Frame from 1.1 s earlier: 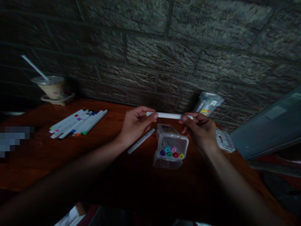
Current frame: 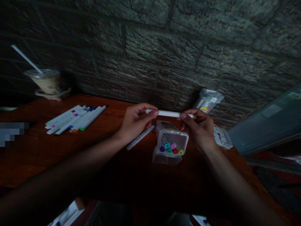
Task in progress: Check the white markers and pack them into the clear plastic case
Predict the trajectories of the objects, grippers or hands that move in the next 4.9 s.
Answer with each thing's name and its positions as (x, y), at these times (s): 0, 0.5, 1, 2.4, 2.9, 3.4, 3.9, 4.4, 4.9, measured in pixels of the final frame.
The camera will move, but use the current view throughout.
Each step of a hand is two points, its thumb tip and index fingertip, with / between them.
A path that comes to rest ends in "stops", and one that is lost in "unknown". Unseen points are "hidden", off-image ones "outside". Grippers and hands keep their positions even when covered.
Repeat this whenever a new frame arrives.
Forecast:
left hand: (160, 113)/(158, 111) (155, 107)/(158, 106) (151, 105)/(156, 105) (157, 107)/(158, 106) (160, 115)/(158, 112) (159, 112)/(158, 111) (154, 107)/(156, 106) (150, 104)/(155, 105) (149, 103)/(154, 104)
right hand: (181, 114)/(183, 114) (185, 111)/(184, 111) (189, 109)/(184, 111) (187, 110)/(185, 112) (179, 116)/(183, 114) (181, 114)/(183, 113) (189, 110)/(184, 111) (191, 110)/(185, 114) (192, 109)/(185, 110)

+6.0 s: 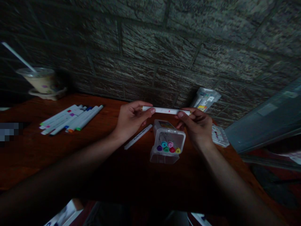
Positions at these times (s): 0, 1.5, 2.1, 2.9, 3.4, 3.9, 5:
left hand: (156, 110)/(154, 107) (148, 102)/(152, 102) (146, 102)/(151, 102) (150, 103)/(152, 103) (157, 111)/(154, 109) (159, 113)/(154, 112) (145, 103)/(151, 103)
right hand: (178, 113)/(180, 111) (187, 108)/(181, 107) (189, 108)/(182, 108) (185, 108)/(182, 108) (178, 112)/(181, 112) (177, 113)/(181, 113) (189, 108)/(182, 109)

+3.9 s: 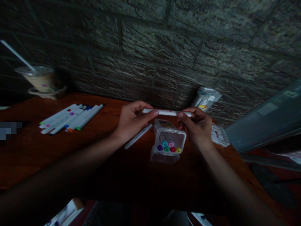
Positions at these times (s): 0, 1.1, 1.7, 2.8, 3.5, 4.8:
white marker with ochre cap end: (167, 113) (166, 109) (166, 107) (166, 113) (166, 109) (166, 106)
left hand: (159, 112)/(155, 112) (146, 103)/(152, 102) (147, 102)/(151, 101) (159, 112)/(152, 112) (153, 104)/(152, 104) (147, 100)/(150, 99)
right hand: (178, 112)/(182, 112) (189, 107)/(183, 108) (189, 106)/(183, 108) (176, 113)/(182, 113) (183, 109)/(182, 110) (188, 108)/(182, 107)

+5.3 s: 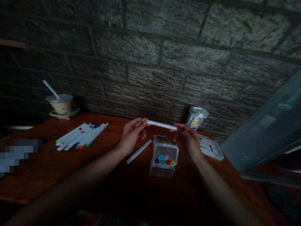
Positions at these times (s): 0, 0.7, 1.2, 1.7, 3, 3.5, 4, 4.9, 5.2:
white marker with ochre cap end: (161, 125) (161, 126) (161, 126) (161, 126) (171, 123) (171, 117) (169, 114) (170, 116) (170, 116)
left hand: (149, 121)/(149, 121) (149, 123)/(149, 122) (152, 125)/(150, 122) (152, 127)/(151, 122) (175, 121)/(173, 114) (168, 121)/(174, 113) (167, 120)/(169, 101) (167, 121)/(168, 106) (167, 121)/(168, 107)
right hand: (178, 128)/(174, 125) (175, 127)/(173, 126) (175, 127)/(173, 126) (171, 130)/(172, 126) (174, 133)/(170, 125) (167, 121)/(165, 116) (167, 111)/(164, 106) stops

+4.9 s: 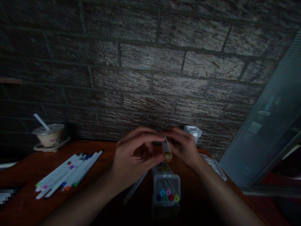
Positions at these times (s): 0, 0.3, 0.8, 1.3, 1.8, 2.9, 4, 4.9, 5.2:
white marker with ochre cap end: (166, 147) (166, 147) (167, 147) (168, 143) (165, 136) (166, 150) (164, 162) (164, 159) (166, 158)
left hand: (165, 153)/(164, 141) (165, 153)/(164, 142) (165, 153)/(165, 144) (169, 159)/(169, 149) (160, 143)/(157, 138) (159, 146)/(162, 142) stops
right hand: (163, 140)/(159, 135) (164, 139)/(160, 135) (165, 139)/(161, 134) (166, 137)/(163, 133) (172, 135)/(169, 130) (171, 159)/(171, 150) (169, 172)/(164, 157) (172, 177)/(163, 162) (171, 176)/(165, 168)

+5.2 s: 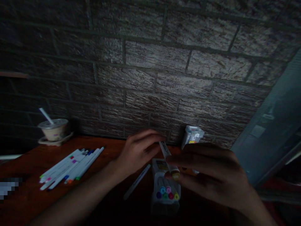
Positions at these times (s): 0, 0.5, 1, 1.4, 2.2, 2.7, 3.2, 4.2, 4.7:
white marker with ochre cap end: (168, 156) (169, 152) (168, 152) (172, 147) (171, 140) (169, 139) (168, 139) (184, 157) (222, 214)
left hand: (160, 144)/(165, 141) (162, 146)/(166, 141) (161, 146)/(165, 138) (163, 146)/(164, 139) (164, 146)/(160, 143) (163, 144)/(161, 142) (158, 141)/(155, 142) (169, 152)/(172, 150) (170, 159)/(173, 153)
right hand: (173, 174)/(168, 165) (177, 167)/(174, 160) (182, 169)/(173, 161) (186, 156)/(180, 148) (183, 139)/(182, 135) (184, 135)/(184, 132) (183, 142)/(179, 135) (206, 166)/(201, 157) outside

